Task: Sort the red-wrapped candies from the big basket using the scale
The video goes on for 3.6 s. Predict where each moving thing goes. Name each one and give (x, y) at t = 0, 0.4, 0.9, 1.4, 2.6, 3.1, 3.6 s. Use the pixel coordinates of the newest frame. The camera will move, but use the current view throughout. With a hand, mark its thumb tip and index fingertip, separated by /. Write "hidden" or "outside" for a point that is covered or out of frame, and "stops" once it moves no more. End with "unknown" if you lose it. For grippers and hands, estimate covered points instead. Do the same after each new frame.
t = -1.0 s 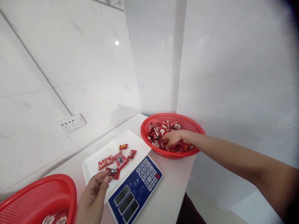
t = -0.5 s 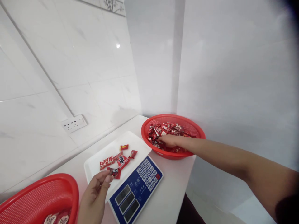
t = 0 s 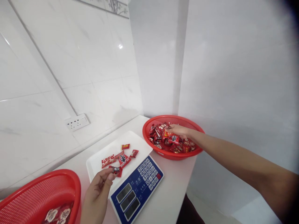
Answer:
handful of red-wrapped candies: (172, 138) (168, 138) (140, 201) (163, 185) (164, 172) (170, 140) hidden
dark red packet with white lettering: hidden hidden (122, 183) (103, 174) (112, 178) (111, 179) (117, 175)
left hand: (113, 174)/(112, 169) (117, 173)/(116, 170) (123, 183)/(124, 175) (105, 176)/(104, 169) (104, 174)/(104, 169) (107, 176)/(108, 168) (115, 177)/(115, 163)
right hand: (165, 131)/(163, 130) (158, 130)/(157, 130) (125, 191)/(122, 190) (154, 170)/(151, 166) (157, 158)/(155, 155) (165, 136)/(163, 128) (123, 163)/(120, 154)

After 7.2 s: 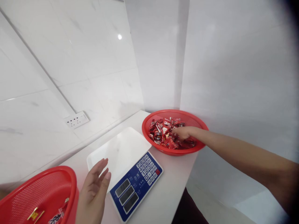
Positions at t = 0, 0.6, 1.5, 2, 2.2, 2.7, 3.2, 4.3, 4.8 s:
red and yellow snack packet: hidden (150, 138) (120, 169) (118, 160) (117, 161) (119, 156) stops
left hand: (109, 170)/(103, 160) (116, 175)/(116, 164) (100, 172)/(103, 181) (101, 171)/(103, 169) (98, 172)/(99, 168) (96, 170)/(94, 165) (108, 169)/(103, 162) (115, 172)/(112, 163) (117, 175)/(115, 167)
right hand: (182, 140)/(172, 136) (154, 139)/(146, 129) (119, 164)/(126, 167) (116, 156)/(122, 161) (116, 157)/(121, 162) (124, 150)/(123, 145) (175, 143)/(173, 138) (181, 149)/(171, 132) (184, 148)/(174, 136)

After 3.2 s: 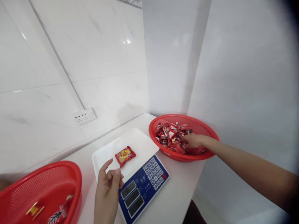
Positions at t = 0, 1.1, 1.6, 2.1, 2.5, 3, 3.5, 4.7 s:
red packet with white oval label: hidden hidden hidden hidden hidden hidden (142, 163) (112, 168)
plain red snack packet: hidden hidden hidden hidden hidden hidden (132, 178) (98, 181)
left hand: (119, 167)/(113, 160) (127, 171)/(121, 162) (128, 174)/(125, 166) (130, 176)/(128, 167) (129, 176)/(127, 168) (127, 174)/(125, 164) (132, 176)/(128, 159) (100, 170)/(102, 168)
right hand: (184, 148)/(181, 144) (189, 155)/(177, 137) (192, 154)/(181, 141) unknown

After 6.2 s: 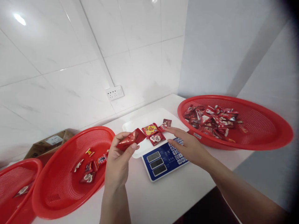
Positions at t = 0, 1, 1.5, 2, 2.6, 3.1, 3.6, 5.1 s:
plain red snack packet: (131, 139) (134, 144) (137, 145) (139, 145) (131, 144) (135, 145) (136, 144) (209, 183)
small red packet with gold print: hidden hidden hidden hidden hidden hidden (177, 120) (169, 124)
left hand: (135, 143)/(129, 135) (131, 137)/(124, 127) (132, 139)/(126, 129) (132, 138)/(127, 129) (128, 139)/(121, 129) (130, 138)/(124, 129) (128, 137)/(125, 128) (200, 184)/(198, 195)
right hand: (169, 138)/(163, 129) (232, 134)/(221, 126) (218, 129)/(220, 130) (227, 118)/(218, 121) (212, 99)/(211, 106) unknown

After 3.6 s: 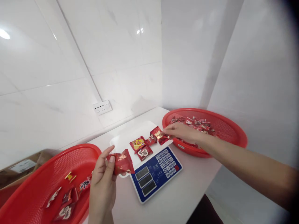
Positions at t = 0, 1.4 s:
plain red snack packet: (121, 163) (191, 197)
small red packet with gold print: (160, 135) (153, 140)
left hand: (114, 156)/(111, 146) (182, 199)/(182, 212)
right hand: (162, 130)/(161, 134) (195, 199)/(186, 192)

